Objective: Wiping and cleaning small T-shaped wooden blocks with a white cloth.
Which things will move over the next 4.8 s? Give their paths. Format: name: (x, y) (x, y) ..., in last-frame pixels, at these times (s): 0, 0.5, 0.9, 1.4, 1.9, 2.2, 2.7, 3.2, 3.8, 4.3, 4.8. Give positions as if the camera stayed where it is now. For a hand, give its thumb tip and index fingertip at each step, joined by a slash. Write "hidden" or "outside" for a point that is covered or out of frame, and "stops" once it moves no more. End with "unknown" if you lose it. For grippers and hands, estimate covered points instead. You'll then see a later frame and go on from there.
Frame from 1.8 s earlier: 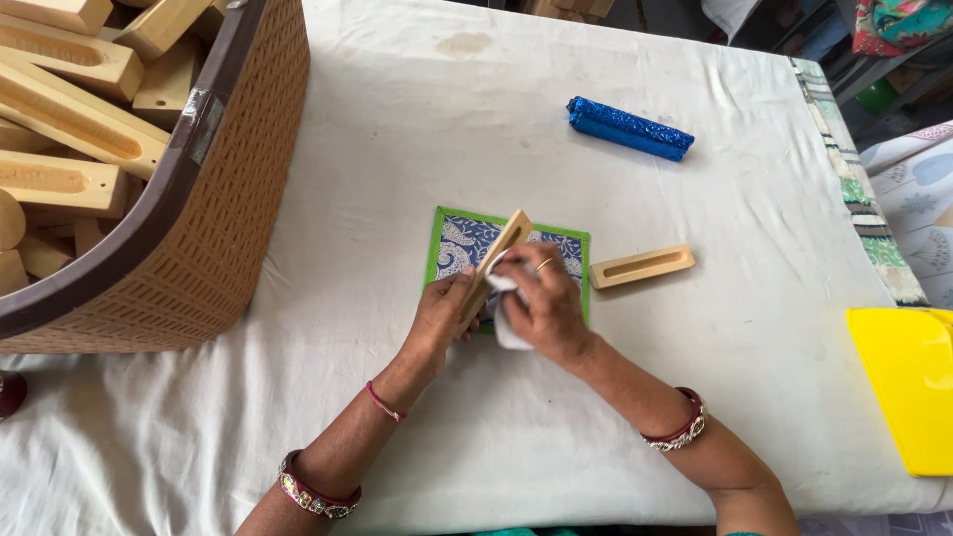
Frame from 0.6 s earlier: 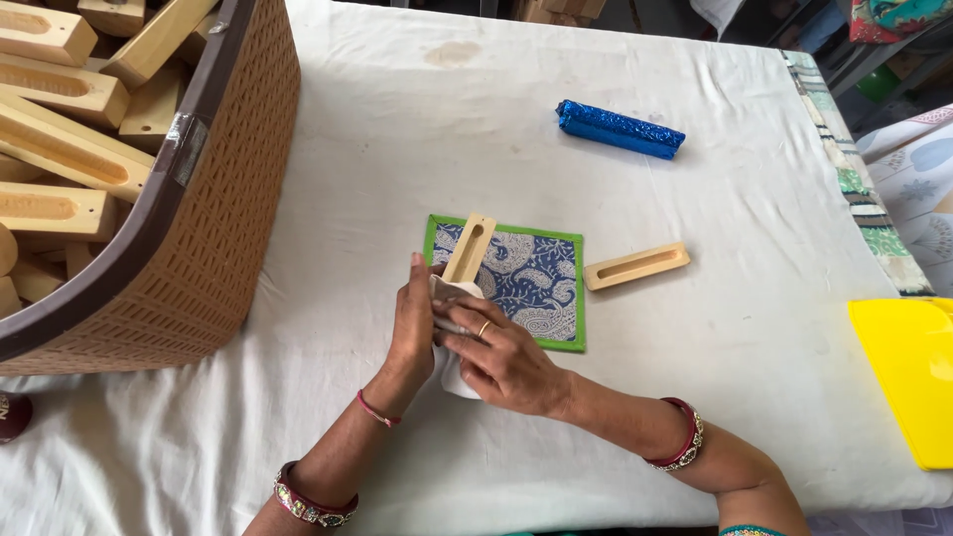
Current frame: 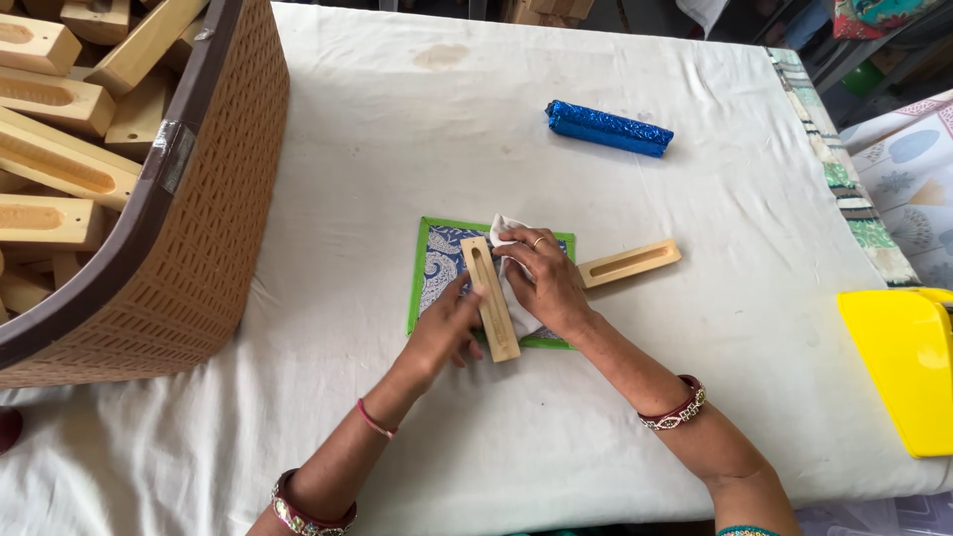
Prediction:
grooved wooden block: (490, 298) (495, 280) (493, 280) (481, 261) (489, 266) (491, 266) (484, 271) (489, 260) (489, 274) stops
white cloth: (515, 275) (522, 273) (522, 272) (478, 286) (495, 270) (491, 284) (495, 270) (487, 317) (482, 333) (524, 259) (518, 262)
left hand: (476, 286)/(473, 283) (479, 316)/(480, 282) (517, 347)/(486, 286) (475, 311)/(466, 275) (485, 316)/(467, 275) (482, 320)/(469, 282) (438, 279)/(463, 274) (446, 283)/(460, 272) (451, 284)/(469, 281) (452, 289)/(468, 282) (472, 319)/(462, 260)
right hand: (509, 265)/(498, 253) (517, 251)/(518, 225) (516, 247)/(520, 220) (492, 306)/(463, 285) (507, 282)/(485, 254) (500, 292)/(473, 270) (505, 279)/(486, 253) (495, 314)/(475, 315) (499, 336)/(472, 336) (525, 262)/(513, 233) (516, 270)/(498, 243)

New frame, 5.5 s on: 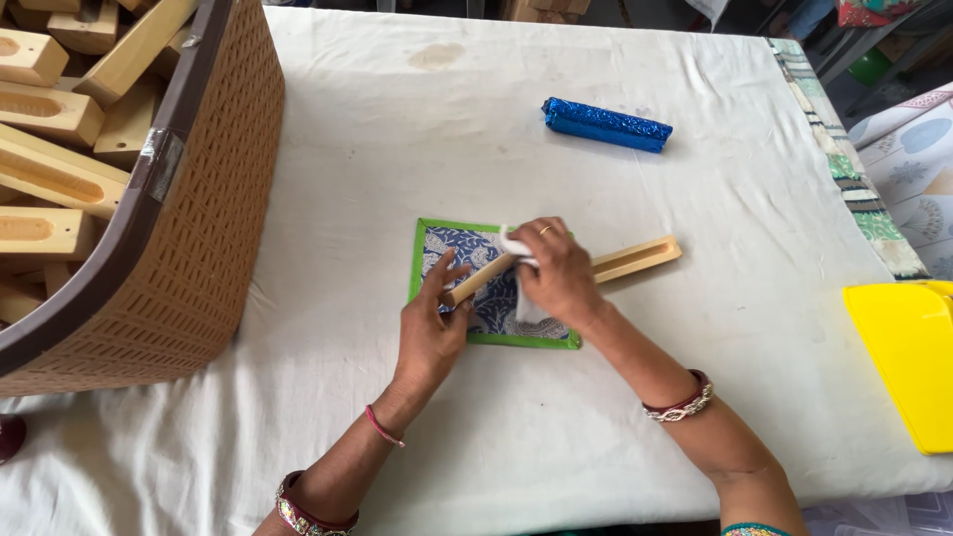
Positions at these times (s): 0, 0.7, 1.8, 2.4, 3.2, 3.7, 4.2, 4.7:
grooved wooden block: (490, 272) (498, 272) (489, 272) (491, 264) (494, 265) (517, 256) (501, 259) (493, 255)
white cloth: (523, 268) (478, 306) (490, 274) (464, 301) (479, 309) (508, 293) (508, 300) (546, 260)
left hand: (465, 307)/(447, 248) (458, 318)/(457, 248) (467, 311)/(456, 268) (461, 307)/(458, 267) (448, 313)/(459, 265) (461, 299)/(450, 260) (461, 315)/(457, 272) (443, 289)/(449, 270)
right hand: (518, 265)/(507, 243) (495, 314)/(474, 296) (499, 286)/(478, 256) (482, 313)/(454, 284) (492, 316)/(465, 290) (513, 290)/(492, 275) (510, 298)/(489, 287) (553, 253)/(539, 221)

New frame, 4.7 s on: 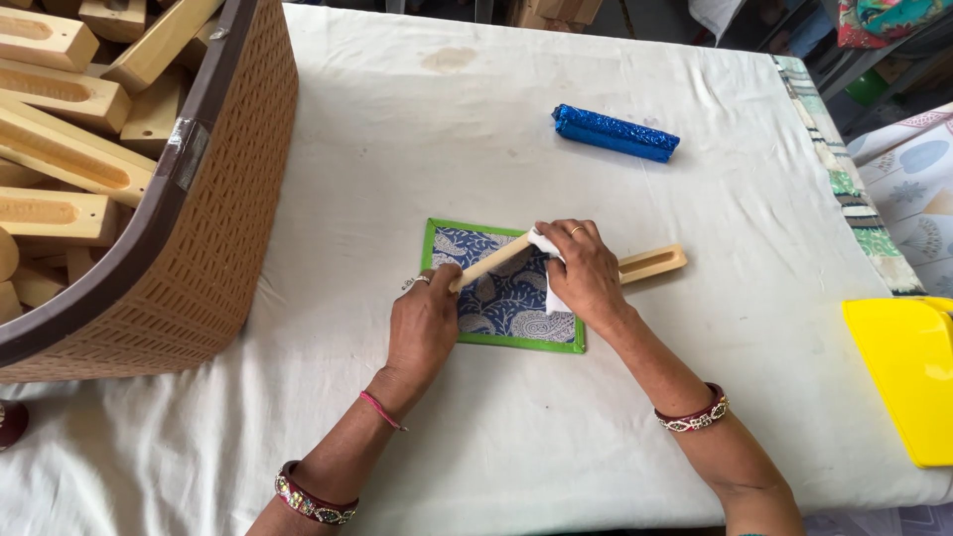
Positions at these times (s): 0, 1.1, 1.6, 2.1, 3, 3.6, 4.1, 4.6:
white cloth: (551, 265) (531, 281) (540, 296) (478, 300) (503, 273) (477, 278) (540, 294) (480, 298)
left hand: (450, 292)/(457, 273) (477, 296)/(463, 253) (471, 296)/(459, 248) (482, 310)/(466, 247) (453, 314)/(457, 246) (467, 300)/(479, 268) (463, 289)/(466, 270) (471, 314)/(462, 246)
right hand: (558, 259)/(544, 227) (532, 276)/(526, 247) (532, 272)/(526, 245) (478, 312)/(484, 262) (490, 281)/(490, 246) (478, 297)/(468, 269) (528, 249)/(531, 238) (490, 313)/(481, 286)

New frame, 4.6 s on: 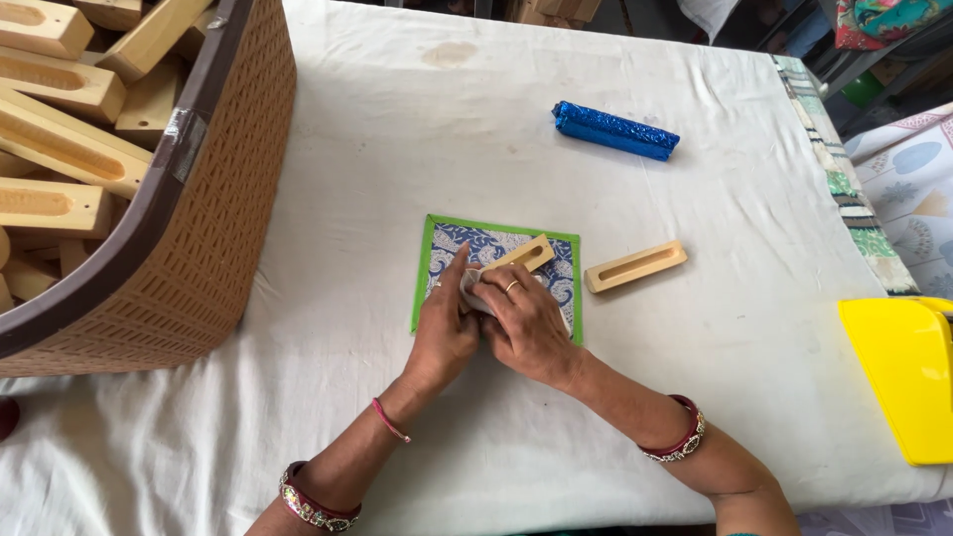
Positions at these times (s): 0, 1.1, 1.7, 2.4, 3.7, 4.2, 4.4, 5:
grooved wooden block: (505, 268) (500, 270) (452, 250) stops
grooved wooden block: (636, 266) (636, 266) (632, 275) (530, 275) (517, 284) (511, 283) (519, 277) (528, 279)
white cloth: (479, 293) (502, 289) (660, 304) (506, 288) (534, 290) (563, 287) (519, 302) (567, 305)
left hand: (470, 310)/(462, 241) (472, 313)/(465, 255) (432, 284)/(426, 242) (504, 318)/(485, 281) (484, 317)/(475, 278) (484, 323)/(473, 278) (474, 325)/(469, 268) (499, 330)/(474, 280)
right hand: (489, 309)/(481, 281) (501, 308)/(488, 273) (636, 261)/(618, 238) (518, 308)/(495, 276) (538, 282)/(519, 286) (530, 296)/(503, 270) (503, 313)/(471, 298) (564, 264)/(555, 254)

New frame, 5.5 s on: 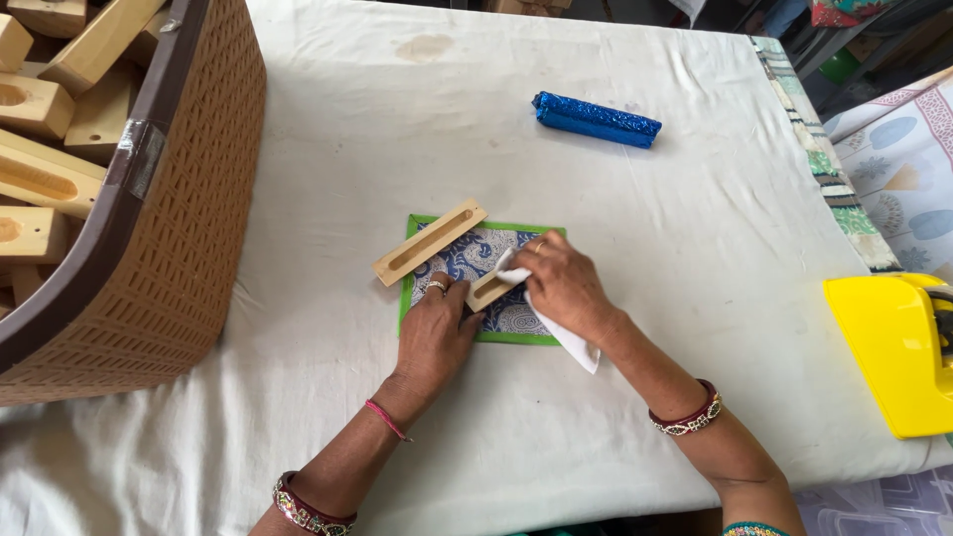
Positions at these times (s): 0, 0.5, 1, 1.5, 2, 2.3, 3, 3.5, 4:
grooved wooden block: (505, 277) (504, 279) (508, 277) (484, 257) (493, 260) (492, 272) (465, 286) (478, 310) (480, 301)
white cloth: (552, 313) (559, 306) (543, 289) (551, 289) (485, 294) (543, 290) (460, 332) (522, 300) (535, 299)
left hand: (482, 322)/(463, 282) (474, 322)/(459, 290) (475, 324)/(460, 290) (453, 276)/(454, 277) (455, 320)/(453, 258) (478, 309)/(468, 271) (448, 286)/(459, 266) (473, 290)/(485, 283) (475, 292)/(487, 288)
right hand: (529, 276)/(511, 266) (544, 274)/(519, 270) (517, 288)/(498, 285) (541, 253)/(524, 232) (487, 298)/(459, 281) (536, 252)/(526, 225) (476, 349)/(450, 327) (521, 266)/(501, 245) (532, 256)/(529, 224)

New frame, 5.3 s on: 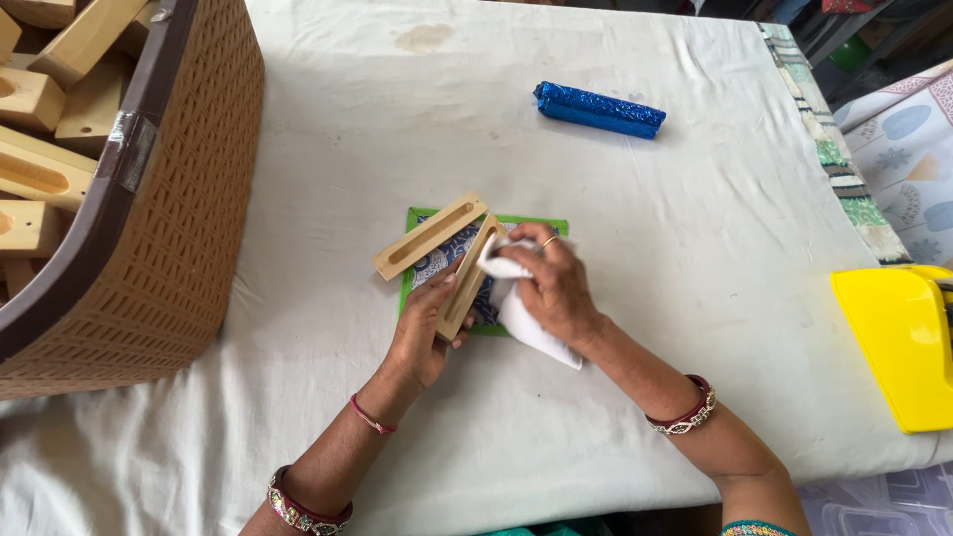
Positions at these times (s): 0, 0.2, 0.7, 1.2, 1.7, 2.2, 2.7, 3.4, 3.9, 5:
grooved wooden block: (471, 277) (473, 279) (473, 281) (473, 266) (478, 268) (477, 279) (479, 268) (469, 259) (455, 259) (478, 311)
white cloth: (524, 302) (532, 294) (527, 301) (478, 321) (497, 302) (522, 301) (531, 303) (506, 299) (503, 308) (535, 305)
left hand: (453, 278)/(469, 261) (456, 278)/(470, 264) (462, 285)/(470, 268) (454, 276)/(466, 259) (451, 272)/(474, 270) (460, 274)/(477, 265) (461, 280)/(474, 268) (458, 276)/(460, 254) (436, 265)/(461, 285) (479, 283)/(483, 323)
right hand: (520, 275)/(499, 260) (537, 256)/(508, 240) (523, 269)/(488, 258) (488, 327)/(457, 324) (462, 322)/(461, 302) (492, 276)/(490, 252) (513, 271)/(500, 260) (485, 325)/(459, 316) (464, 348)/(449, 352) (505, 268)/(511, 246)

